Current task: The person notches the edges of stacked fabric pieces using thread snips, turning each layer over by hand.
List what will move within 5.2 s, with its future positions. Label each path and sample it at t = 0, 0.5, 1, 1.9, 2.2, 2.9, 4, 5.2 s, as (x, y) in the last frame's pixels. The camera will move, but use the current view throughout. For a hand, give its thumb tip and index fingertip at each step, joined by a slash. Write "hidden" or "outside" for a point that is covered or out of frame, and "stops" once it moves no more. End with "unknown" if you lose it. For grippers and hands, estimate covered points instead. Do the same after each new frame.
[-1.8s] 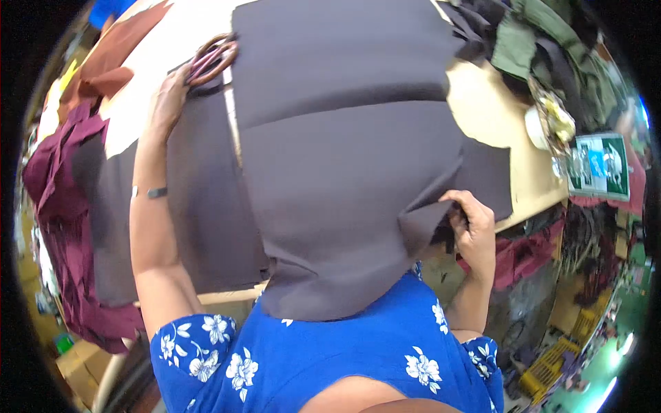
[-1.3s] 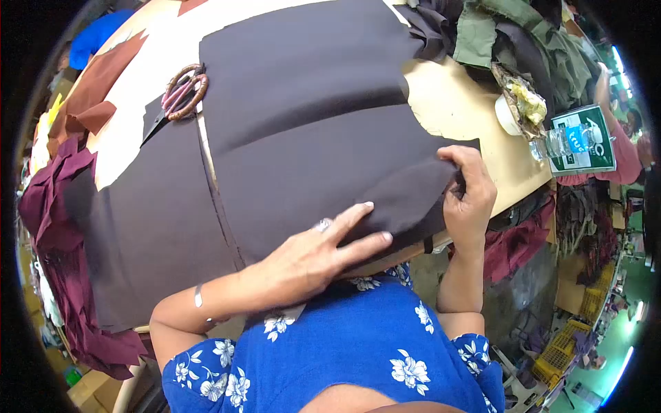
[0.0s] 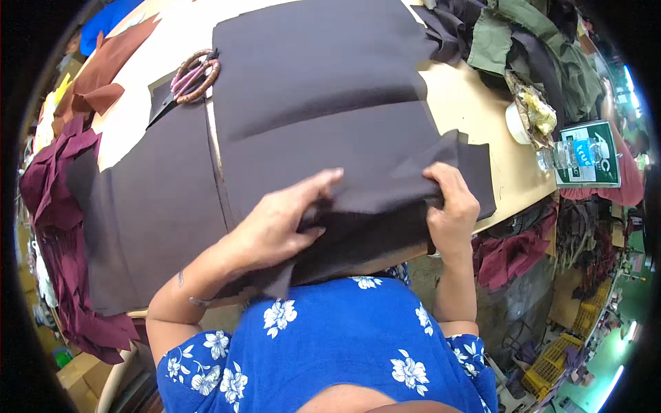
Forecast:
small black thread snips: (436, 201) (445, 210) (462, 203) (402, 198) (400, 194) (392, 196) (404, 198) (449, 215)
dark grey fabric piece: (336, 186) (336, 180) (344, 169) (316, 186) (315, 178) (313, 177) (317, 224) (323, 221)
left hand: (313, 231)/(340, 177) (284, 273)/(317, 245) (303, 96)/(296, 84) (333, 95)/(333, 69) (298, 94)/(319, 80) (312, 85)/(330, 73) (356, 213)/(373, 158) (398, 183)/(396, 169)
right hand: (433, 199)/(430, 169) (442, 200)/(437, 181) (442, 191)/(460, 166) (397, 193)/(394, 160) (393, 191)/(389, 160) (392, 195)/(385, 166) (396, 202)/(393, 177) (445, 205)/(433, 177)

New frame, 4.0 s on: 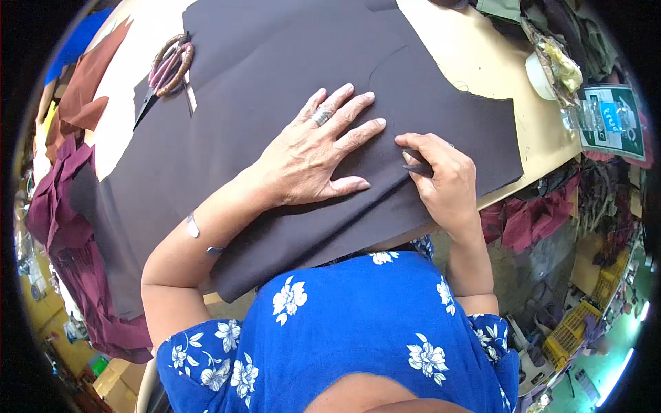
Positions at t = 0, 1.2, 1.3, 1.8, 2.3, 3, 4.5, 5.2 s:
small black thread snips: (418, 164) (472, 186) (459, 179) (426, 152) (428, 146) (429, 164) (203, 125) (197, 128)
dark grey fabric piece: (320, 201) (327, 205) (324, 204) (321, 201) (323, 200) (294, 175) (158, 225) (152, 233)
left hand: (364, 184)/(378, 120) (408, 149)/(405, 131) (408, 137)/(397, 127) (408, 131)/(401, 128) (407, 131)/(401, 128) (261, 96)/(247, 77) (102, 243)/(93, 221) (102, 211)/(93, 194)
right hand: (409, 169)/(403, 140) (466, 175)/(451, 140) (479, 152)/(427, 141) (436, 129)/(409, 151) (435, 126)/(411, 146) (425, 173)/(426, 148) (209, 131)/(195, 120) (204, 127)/(200, 121)

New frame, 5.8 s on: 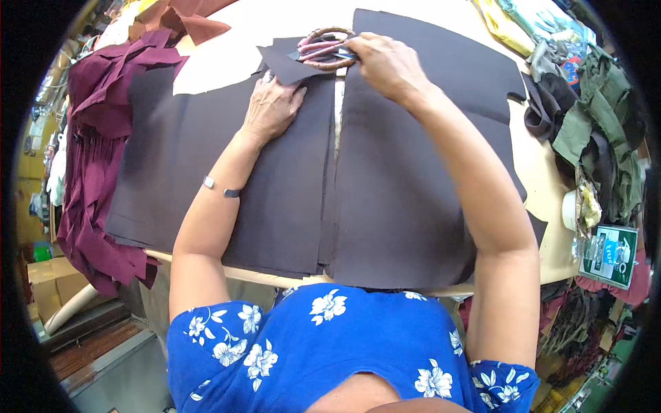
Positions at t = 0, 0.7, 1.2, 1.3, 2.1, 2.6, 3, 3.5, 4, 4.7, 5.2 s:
large scissors with wrapped handles: (320, 49) (344, 21) (353, 71) (353, 71) (353, 71) (353, 71) (353, 71) (314, 88) (308, 73) (290, 46) (272, 48)
small black thread snips: (349, 53) (367, 37) (385, 58) (439, 82) (476, 204) (514, 245) (517, 148) (465, 181) (468, 184) (468, 187) (481, 174)
dark grey fabric piece: (222, 160) (230, 132) stops
dark grey fabric piece: (408, 206) (408, 206) (408, 206) (408, 206) (407, 196) (422, 202) (423, 164) (411, 136) (412, 127) (406, 133) (400, 167)
left hand: (303, 90)/(300, 75) (303, 88)/(304, 69) (316, 98)/(322, 88) (372, 152)/(388, 137) (425, 163)/(421, 157) (400, 213)/(397, 205) (412, 121)/(405, 113) (300, 78)/(316, 58) (286, 65)/(295, 56) (293, 42)/(292, 28) (323, 225)/(357, 181)
right hand: (363, 58)/(354, 47) (364, 40)/(362, 25) (401, 62)/(388, 46) (447, 85)/(436, 69) (474, 201)/(483, 178) (504, 242)/(505, 224) (512, 145)/(515, 130) (457, 180)/(465, 152) (461, 183)/(468, 156) (463, 180)/(469, 159) (478, 178)/(489, 148)

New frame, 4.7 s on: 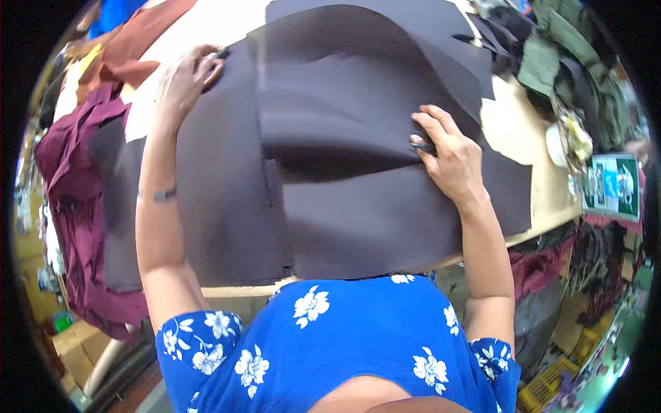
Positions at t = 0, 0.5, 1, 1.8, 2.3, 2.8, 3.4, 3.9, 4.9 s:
large scissors with wrapped handles: (210, 64) (195, 71) stops
small black thread snips: (426, 148) (436, 130) (459, 194) (451, 192) (469, 198) (463, 218) (448, 224) stops
dark grey fabric piece: (356, 108) (356, 145) (355, 169) (353, 167) (357, 168) (347, 180) (342, 185) (342, 183) (349, 192)
left hand: (208, 60)/(206, 46) (268, 231)/(288, 177) (357, 84)/(351, 56) (365, 65)/(377, 44) (391, 57)/(388, 46) (390, 80)/(401, 70) (392, 80)/(403, 73) (397, 75)/(409, 70) (413, 142)/(425, 109)
right hand: (419, 142)/(419, 117) (434, 135)/(437, 99) (449, 191)/(464, 160) (438, 189)/(457, 158) (450, 191)/(462, 161) (452, 213)/(457, 195) (444, 226)/(446, 201) (442, 224)/(445, 195) (445, 220)/(451, 193)

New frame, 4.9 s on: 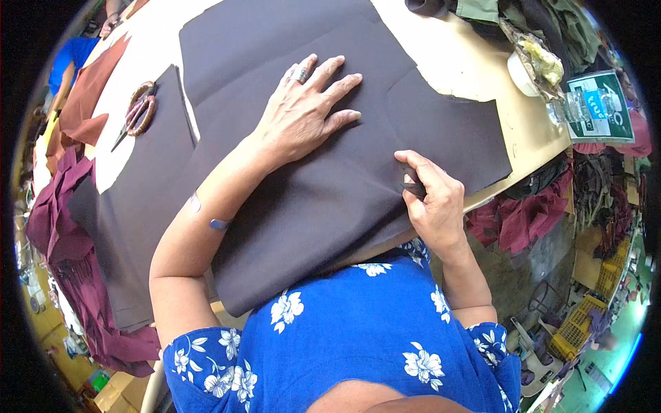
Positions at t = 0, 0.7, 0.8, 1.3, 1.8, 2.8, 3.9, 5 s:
small black thread snips: (414, 185) (416, 194) (418, 197) (419, 196) (406, 226) (422, 224) (411, 153) (421, 134)
dark grey fabric piece: (315, 181) (315, 207) (314, 208) (312, 221) (309, 222) (311, 217) (307, 202) (312, 202)
left hand: (351, 112)/(354, 75) (369, 171)/(386, 125) (363, 172)/(390, 140) (370, 208)/(401, 177) (375, 210)/(400, 160) (381, 193)/(408, 173) (389, 136)/(385, 136) (400, 140)/(395, 142)
right hand: (407, 185)/(403, 155) (412, 196)/(412, 171) (413, 199)/(415, 174) (412, 192)/(423, 163) (406, 212)/(402, 185) (412, 211)/(424, 186) (428, 123)/(392, 149) (406, 138)/(406, 125)

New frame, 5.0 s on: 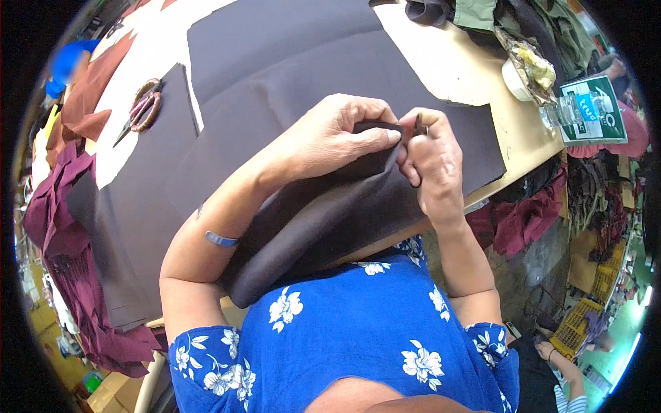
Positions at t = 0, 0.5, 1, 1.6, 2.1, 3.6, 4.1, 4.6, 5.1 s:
large scissors with wrapped handles: (140, 109) (140, 109) (140, 109) (140, 109) (140, 109) (140, 109) (148, 107) (136, 117) (121, 124)
small black thread snips: (420, 132) (410, 182) (336, 144) (339, 83) (334, 96) (208, 97) (193, 92) (200, 100) (193, 99)
dark grey fabric piece: (315, 196) (310, 171) (294, 183) (307, 191) (259, 187) (184, 209) (179, 212) (171, 211) (174, 214)
left hand: (400, 138)/(396, 140) (274, 103)/(255, 85) (270, 100)/(255, 87) (283, 119)/(305, 96) (237, 112)/(237, 97) (100, 242)/(91, 225) (129, 127)/(131, 113) (117, 137)/(120, 136) (162, 111)/(159, 114)
right hand: (407, 135)/(406, 124) (411, 188)/(408, 168) (337, 146)/(322, 129) (306, 89)/(307, 95) (314, 105)/(328, 110) (208, 103)/(213, 90) (197, 99)/(198, 84) (205, 98)/(201, 88) (201, 98)/(197, 90)

